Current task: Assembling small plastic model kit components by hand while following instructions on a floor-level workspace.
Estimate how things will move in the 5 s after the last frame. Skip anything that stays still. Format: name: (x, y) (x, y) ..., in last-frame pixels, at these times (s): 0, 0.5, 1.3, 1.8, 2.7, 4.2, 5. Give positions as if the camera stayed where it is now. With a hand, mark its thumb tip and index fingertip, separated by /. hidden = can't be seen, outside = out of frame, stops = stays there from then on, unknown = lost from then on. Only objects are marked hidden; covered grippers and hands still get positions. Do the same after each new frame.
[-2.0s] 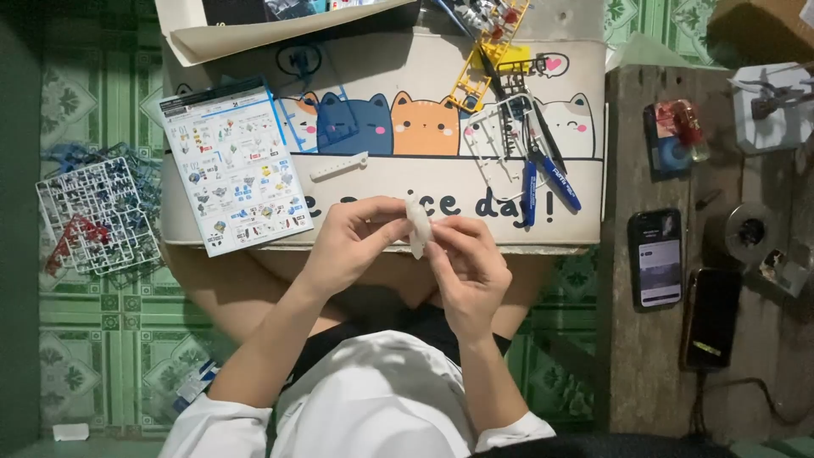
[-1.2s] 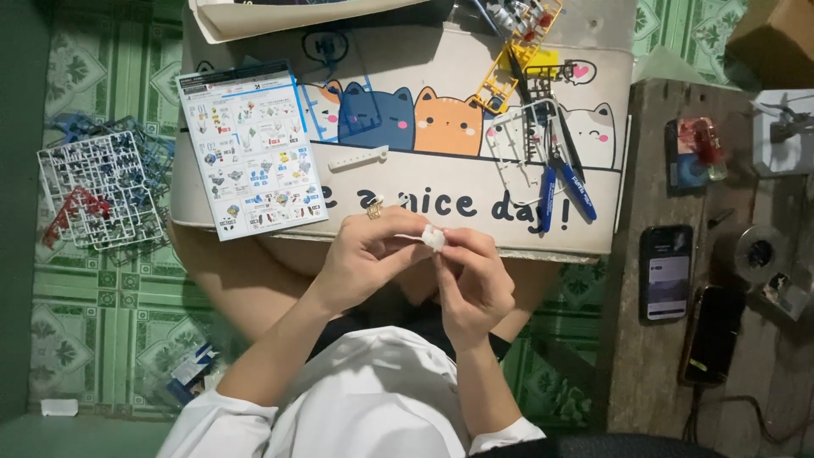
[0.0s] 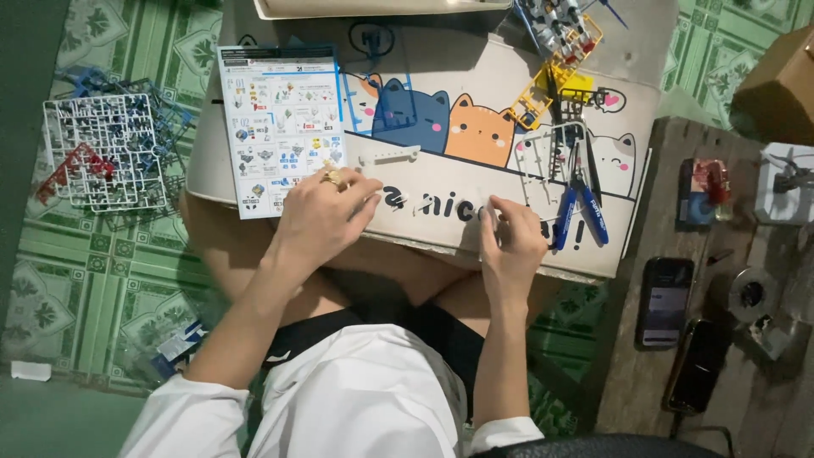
white perforated plastic arm: (389, 156) (389, 156) (389, 156) (389, 156) (389, 156) (420, 257) (429, 306)
long white plastic arm with pivot end: (405, 204) (380, 174) stops
small white plastic joint with hole: hidden (423, 192) (423, 192) (423, 194) (421, 198) (448, 255) (446, 320)
left hand: (375, 194)/(379, 189) (335, 218)/(343, 164) (288, 106)/(289, 79) (300, 75)/(302, 52) (376, 179)/(383, 151) (443, 271)/(453, 242) (424, 314)/(442, 302)
right hand: (485, 213)/(491, 199) (663, 351)/(621, 314) (711, 422)/outside outside (435, 200)/(434, 175) (453, 265)/(459, 255) (449, 317)/(458, 322)

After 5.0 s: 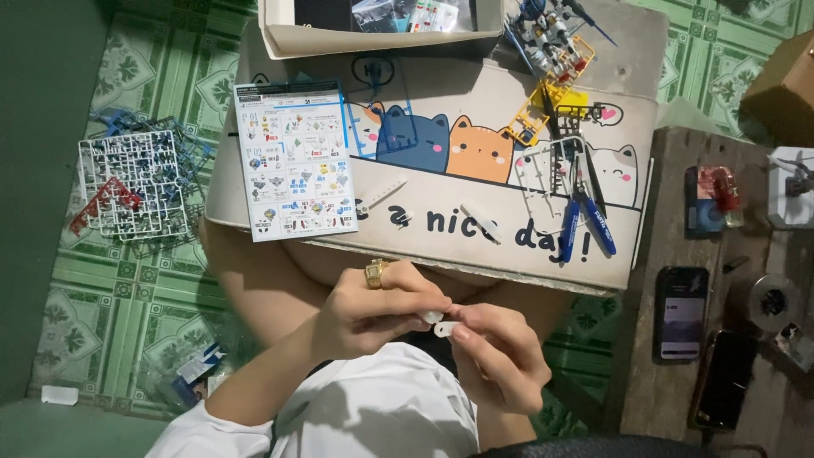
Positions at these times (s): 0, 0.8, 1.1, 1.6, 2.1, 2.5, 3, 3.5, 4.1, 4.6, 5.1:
white perforated plastic arm: (429, 314) (341, 217) (347, 220) (357, 224) (334, 237) (345, 267) (371, 285) (379, 276) (384, 277) (381, 295) (380, 272)
long white plastic arm with pivot end: (385, 193) (385, 193) (385, 193) (385, 193) (366, 194) (363, 213) (380, 251) (392, 266) (398, 254) (408, 272) (391, 237)
small white plastic joint with hole: (445, 328) (467, 260) (452, 256) (451, 239) (445, 233) (440, 228) (434, 221) stops
left hand: (426, 324)/(442, 310) (372, 205)/(367, 176) (370, 180)/(375, 162) (367, 192)/(376, 175) (336, 214)/(342, 188) (346, 243)/(346, 213) (379, 268)/(384, 241) (393, 282)/(391, 260) (393, 251)/(402, 235) (387, 267)/(395, 262) (365, 247)/(370, 242)
right hand: (450, 327)/(458, 331) (475, 264)/(476, 254) (456, 265)/(457, 251) (450, 252)/(450, 234) (398, 207)/(382, 187) (392, 224)/(384, 215) (411, 267)/(413, 250) (416, 282)/(425, 271) (418, 267)/(421, 252) (403, 281)/(401, 269) (478, 238)/(493, 215)

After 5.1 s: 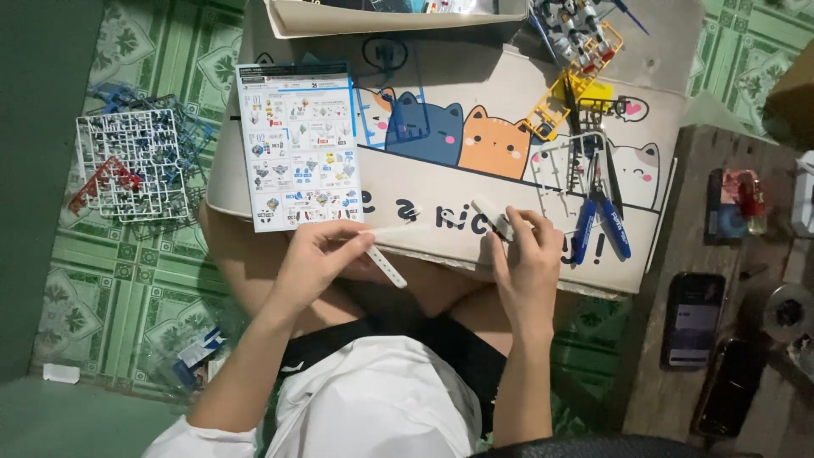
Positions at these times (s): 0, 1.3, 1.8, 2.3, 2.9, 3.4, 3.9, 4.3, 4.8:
white perforated plastic arm: (385, 266) (381, 263) (417, 311) (412, 306) (425, 313) (427, 306) (443, 313) (446, 315) (445, 321)
long white plastic arm with pivot end: (401, 234) (416, 297) (459, 287) (459, 286) (465, 281) (465, 279) (468, 280) (464, 284) (464, 291)
white plastic arm cover half: (492, 218) (521, 245) (512, 296) (514, 294) (506, 280) (511, 287) (477, 284) (466, 286) (469, 294)
left hand: (371, 241)/(376, 234) (371, 258)/(389, 247) (401, 280)/(412, 270) (412, 277)/(420, 264) (429, 299)/(437, 262) (433, 288)/(439, 256) (449, 296)/(452, 265) (449, 297)/(452, 271) (443, 300)/(451, 276)
right hand: (490, 233)/(507, 209) (533, 235)/(533, 219) (518, 285)/(537, 251) (523, 290)/(522, 254) (510, 291)/(519, 267) (511, 288)/(523, 269) (484, 288)/(492, 281) (473, 287)/(478, 283) (464, 301)/(475, 280)

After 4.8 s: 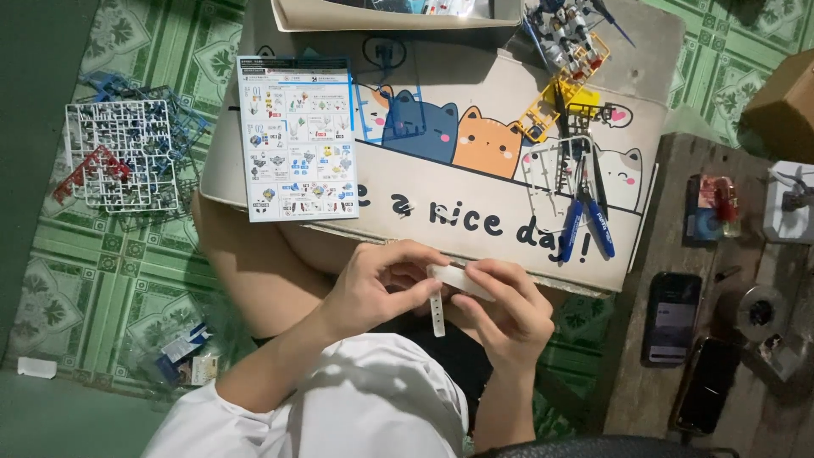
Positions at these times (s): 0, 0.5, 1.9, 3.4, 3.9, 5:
white perforated plastic arm: (436, 309) (439, 311) (385, 252) (420, 312) (421, 306) (408, 289)
long white plastic arm with pivot end: (455, 280) (458, 279) (392, 219) (471, 289) (455, 283) (416, 273)
white plastic arm cover half: (463, 280) (465, 278) (497, 221) stops
left hand: (435, 289)/(443, 266) (432, 291)/(443, 261) (390, 229)/(391, 205) (436, 296)/(440, 262) (437, 290)/(439, 260) (408, 278)/(407, 250)
right hand: (455, 290)/(467, 270) (466, 287)/(473, 267) (496, 233)/(508, 216) (480, 293)/(466, 277) (466, 293)/(461, 274) (420, 274)/(415, 259)

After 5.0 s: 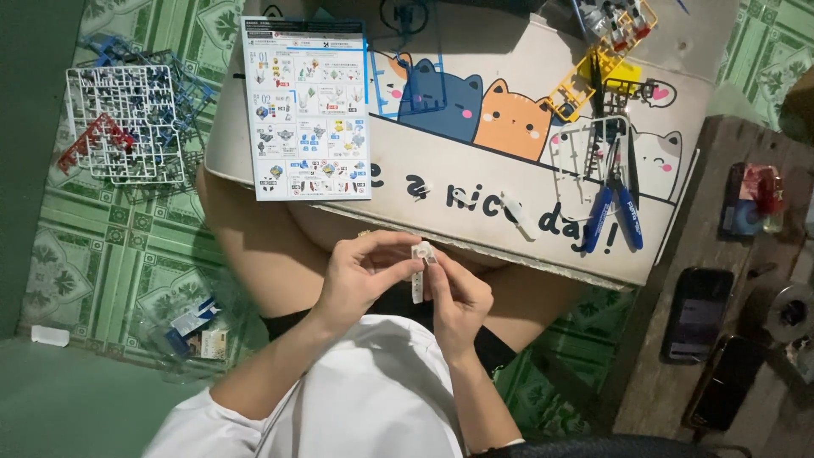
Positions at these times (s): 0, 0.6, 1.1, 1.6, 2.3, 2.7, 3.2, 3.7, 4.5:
white perforated plastic arm: (418, 280) (415, 260) (404, 247) (392, 249) (408, 264) (423, 269) (434, 285) (436, 287) (441, 282)
long white plastic arm with pivot end: (427, 263) (420, 256) (407, 244) (396, 245) (412, 260) (427, 265) (439, 279) stops
tiny white plastic peg connector: (420, 188) (420, 188) (420, 188) (422, 190) (451, 273) (461, 262) (471, 270) (468, 273) (475, 279)
left hand: (419, 268)/(418, 238) (417, 261)/(414, 230) (410, 259)/(409, 245) (397, 257)/(395, 239) (412, 269)/(411, 256) (431, 271)/(426, 250) (442, 282)/(443, 259) (446, 287)/(448, 257) (451, 295)/(453, 261)
right hand: (432, 265)/(427, 248) (415, 275)/(424, 238) (402, 270)/(413, 233) (432, 205)/(426, 179) (465, 274)/(459, 262) (473, 268)/(475, 260) (479, 278)/(484, 267) (479, 273)/(469, 269) (486, 272)/(469, 273)

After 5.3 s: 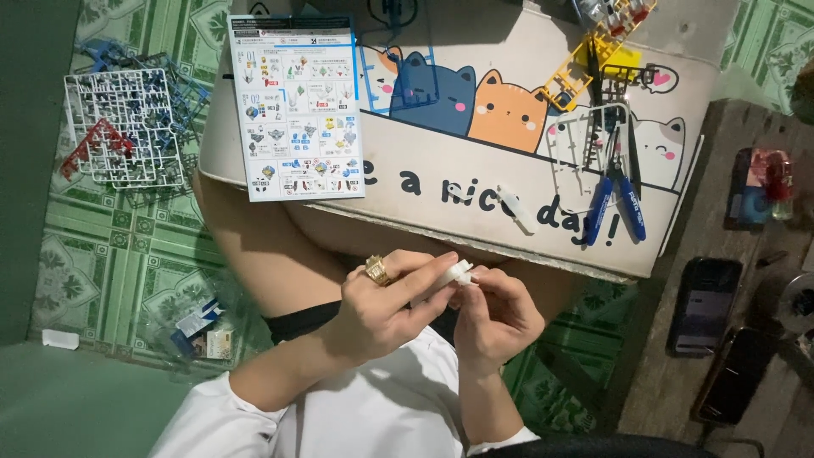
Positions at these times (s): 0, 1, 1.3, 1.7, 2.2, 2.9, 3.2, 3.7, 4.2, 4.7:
white perforated plastic arm: (444, 279) (448, 281) (449, 282) (440, 289) (440, 303) (428, 284) (434, 287) (427, 293) (397, 250) (399, 240)
long white plastic arm with pivot end: (449, 275) (452, 279) (453, 279) (443, 286) (443, 301) (431, 282) (438, 284) (430, 290) (401, 247) (404, 237)
tiny white plastic peg connector: (466, 279) (466, 288) (467, 288) (469, 293) (474, 297) (481, 295) (489, 302) (490, 294) (458, 235) (512, 212)
left hand: (450, 281)/(455, 259) (441, 286)/(451, 264) (442, 290)/(453, 268) (453, 301)/(459, 288) (457, 311)/(462, 292) (443, 290)/(448, 271) (447, 293)/(453, 279) (449, 302)/(451, 276) (418, 253)/(421, 231) (418, 247)/(419, 222)
right hand: (471, 289)/(479, 279) (458, 294)/(475, 289) (460, 290)/(470, 283) (473, 297)/(459, 295) (481, 288)/(455, 298) (484, 296)/(475, 287) (489, 302)/(481, 294) (498, 295)/(481, 293) (458, 238)/(460, 235) (512, 217)/(518, 211)

